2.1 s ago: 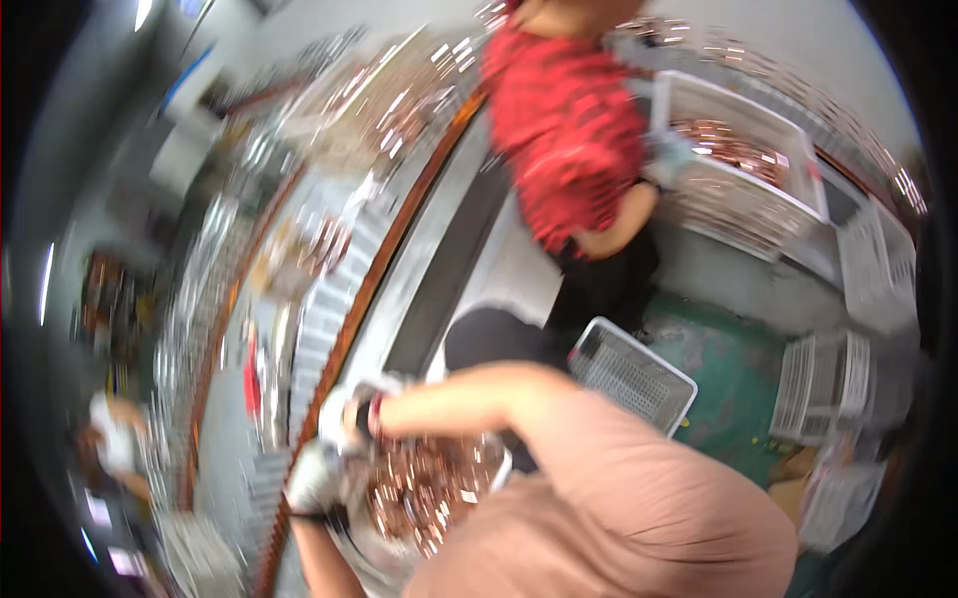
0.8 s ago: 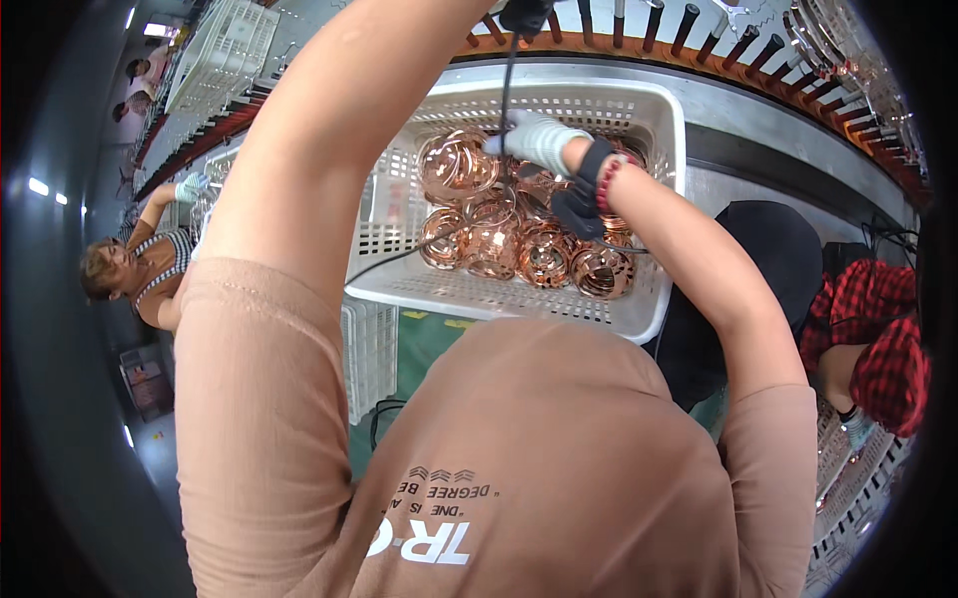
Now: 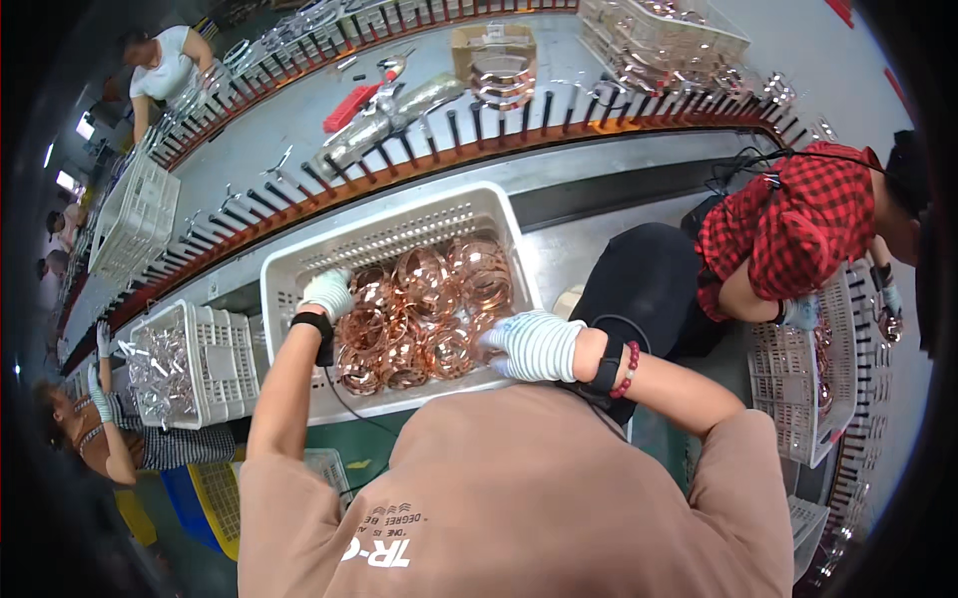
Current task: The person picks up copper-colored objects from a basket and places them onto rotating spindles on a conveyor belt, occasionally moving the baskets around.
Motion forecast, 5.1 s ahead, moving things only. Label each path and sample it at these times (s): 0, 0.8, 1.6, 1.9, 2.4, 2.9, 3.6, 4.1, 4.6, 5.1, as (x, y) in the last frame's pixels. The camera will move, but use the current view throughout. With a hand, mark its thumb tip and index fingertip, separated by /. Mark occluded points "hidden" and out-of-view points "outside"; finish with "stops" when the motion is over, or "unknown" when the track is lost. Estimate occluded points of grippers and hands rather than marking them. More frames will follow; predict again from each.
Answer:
stack of copper rings: hidden (347, 79) (472, 77) (489, 50) (533, 55) (499, 122) (391, 356) hidden hidden hidden
stack of copper rings: hidden hidden hidden hidden hidden hidden hidden hidden (453, 93) (506, 128)
left hand: (349, 297)/(343, 283) (349, 74)/(353, 74) (459, 65)/(468, 74) (467, 49)/(465, 32) (517, 48)/(523, 60) (461, 93)/(471, 89) (382, 347)/(388, 344) (437, 320)/(433, 308) (415, 90)/(431, 126) (485, 85)/(509, 83)
right hand: (489, 361)/(485, 344) (469, 302)/(467, 264) (471, 258)/(476, 216) (482, 259)/(482, 219) (469, 256)/(471, 222) (473, 255)/(477, 231) (486, 263)/(487, 232) (471, 264)/(471, 232) (477, 270)/(477, 242) (482, 271)/(485, 241)

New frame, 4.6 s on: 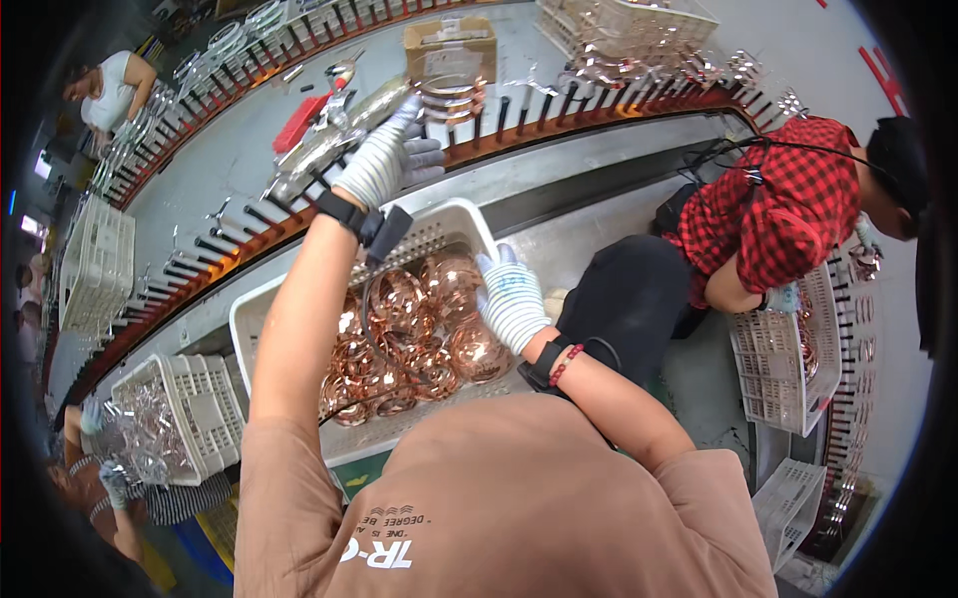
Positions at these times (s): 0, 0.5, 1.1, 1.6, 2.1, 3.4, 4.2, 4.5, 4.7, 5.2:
stack of copper rings: (451, 99) (517, 140) (445, 85) (569, 105) (519, 86) (414, 369) hidden hidden hidden hidden
stack of copper rings: hidden hidden hidden hidden hidden hidden (462, 82) (456, 23) (622, 51) (527, 67)
left hand: (412, 98)/(424, 134) (492, 92)/(518, 89) (442, 72)/(444, 71) (551, 66)/(558, 76) (528, 79)/(529, 79) (398, 343)/(393, 339) (239, 376)/(218, 348) (252, 398)/(230, 361) (251, 409)/(225, 372) (258, 418)/(238, 407)
right hand: (486, 289)/(484, 259) (490, 288)/(491, 256) (459, 291)/(460, 270) (469, 292)/(472, 269) (482, 277)/(479, 262) (465, 295)/(463, 268) (464, 83)/(462, 81) (484, 27)/(473, 12) (633, 48)/(624, 42) (531, 69)/(540, 76)

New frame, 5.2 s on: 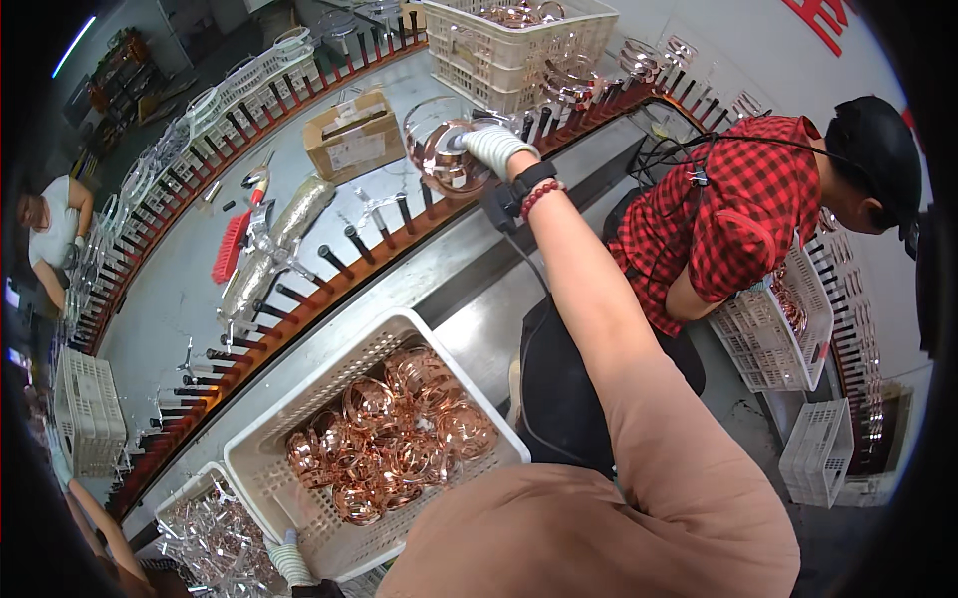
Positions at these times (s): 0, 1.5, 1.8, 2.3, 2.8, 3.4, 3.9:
stack of copper rings: (445, 145) (499, 108) (565, 107) (507, 114) (464, 137) (562, 105) (483, 127)
right hand: (449, 148)/(462, 148) (536, 92)/(534, 76) (597, 100)/(585, 104) (540, 91)/(539, 107) (499, 116)/(503, 113) (598, 98)/(593, 96) (513, 112)/(520, 124)

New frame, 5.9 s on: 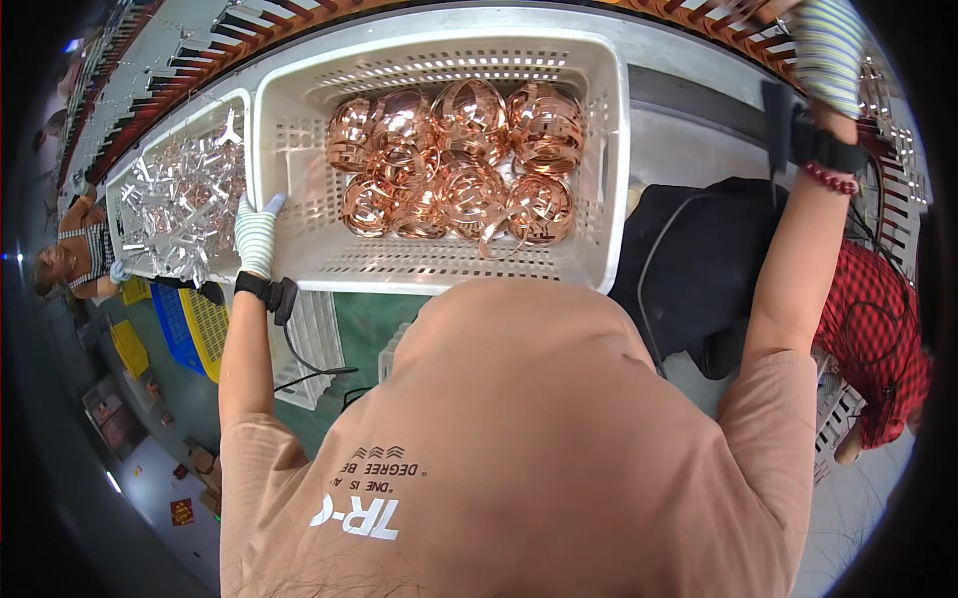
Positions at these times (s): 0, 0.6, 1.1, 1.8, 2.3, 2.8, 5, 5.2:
stack of copper rings: hidden hidden hidden hidden (849, 76) (790, 8) (856, 85) (843, 51)
left hand: (280, 195)/(260, 188) (280, 193)/(260, 188) (270, 187)/(243, 177) (265, 190)/(242, 177) (267, 184)/(244, 170) (264, 189)/(241, 175) (276, 179)/(251, 175) (273, 183)/(249, 181)

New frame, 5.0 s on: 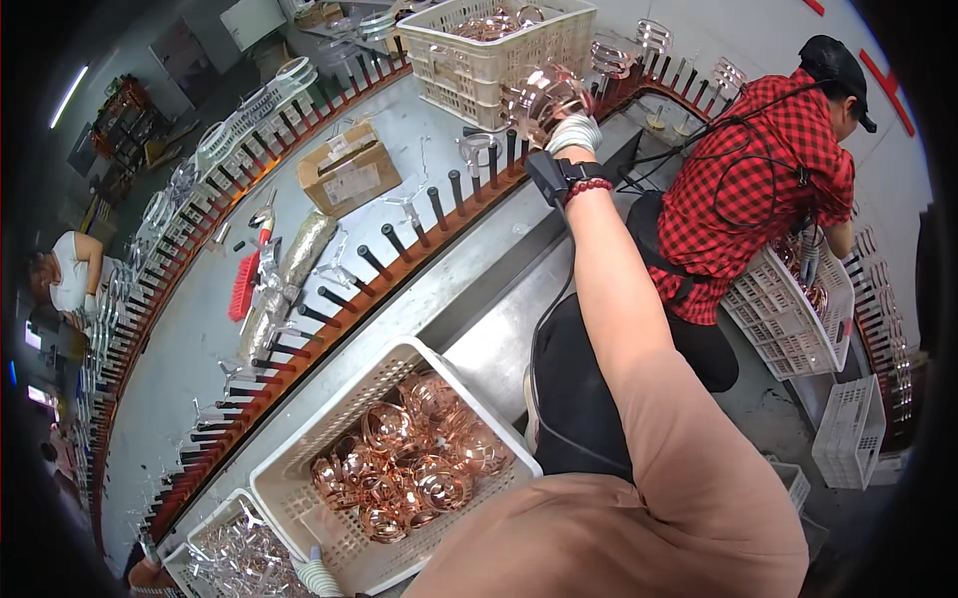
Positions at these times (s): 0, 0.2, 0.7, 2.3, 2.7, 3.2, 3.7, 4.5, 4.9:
stack of copper rings: (548, 105) (513, 104) (470, 157) (637, 102) (430, 158) (372, 218) (454, 104) (403, 203) (405, 480)
silver three-pronged spindle holder: hidden hidden hidden (276, 231) (309, 216) hidden hidden (302, 380) (276, 407)
left hand: (318, 548)/(302, 551) (318, 552)/(303, 555) (316, 555)/(300, 557) (287, 259)/(277, 253) (301, 228)/(299, 216) (318, 269)/(316, 262) (264, 335)/(266, 306) (315, 400)/(300, 410) (281, 425)/(281, 429)
right hand: (572, 98)/(561, 88) (533, 88)/(528, 91) (489, 152)/(492, 151) (633, 76)/(612, 50) (458, 127)/(462, 123) (392, 194)/(395, 185) (489, 83)/(478, 75) (433, 132)/(410, 106) (424, 443)/(372, 415)

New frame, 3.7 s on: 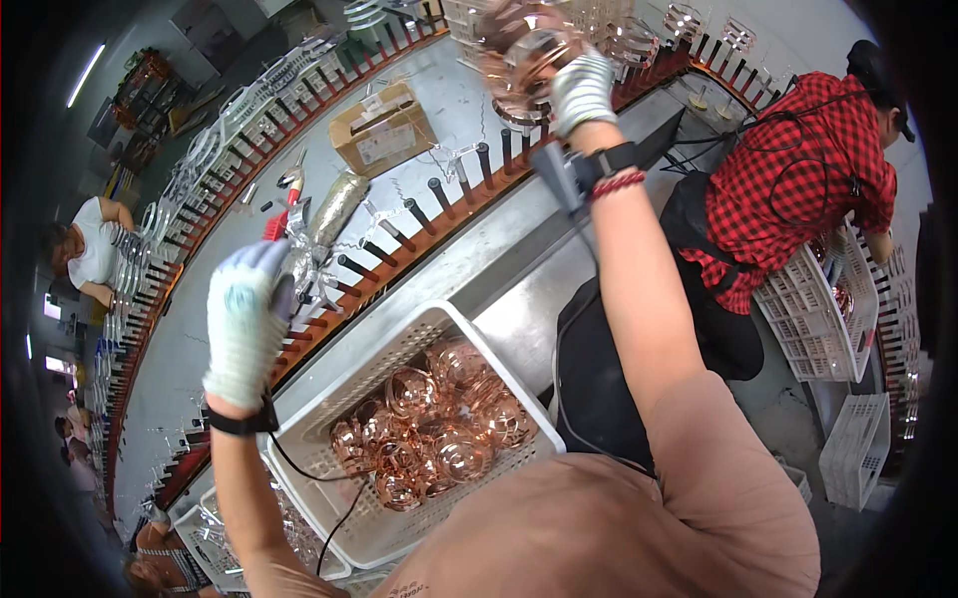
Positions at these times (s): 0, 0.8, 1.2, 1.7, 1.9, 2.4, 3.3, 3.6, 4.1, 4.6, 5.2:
stack of copper rings: (527, 52) (476, 147) (427, 446) (416, 472) (416, 472) (416, 472) (416, 472) (416, 472) (416, 472) hidden hidden
silver three-pronged spindle holder: hidden (328, 332) (297, 357) (208, 389) (184, 392) (175, 454) hidden hidden hidden hidden hidden
stack of copper rings: hidden hidden hidden hidden hidden hidden hidden (348, 245) (354, 127) (406, 203) (463, 418)
left hand: (294, 284)/(298, 253) (339, 354)/(323, 363) (300, 376)/(300, 381) (225, 410)/(226, 422) (203, 402)/(208, 411) (191, 460)/(196, 462) (251, 404)/(258, 389) (317, 238)/(343, 239) (369, 120)/(383, 119) (403, 186)/(385, 182) (447, 419)/(442, 396)
right hand: (562, 38)/(549, 29) (509, 77)/(484, 46) (455, 412)/(403, 377) (474, 411)/(456, 392) (479, 408)/(464, 391) (489, 405)/(476, 390) (493, 414)/(484, 398) (492, 447)/(485, 429) (524, 440)/(525, 428) (521, 438)/(505, 424) (566, 384)/(540, 356)

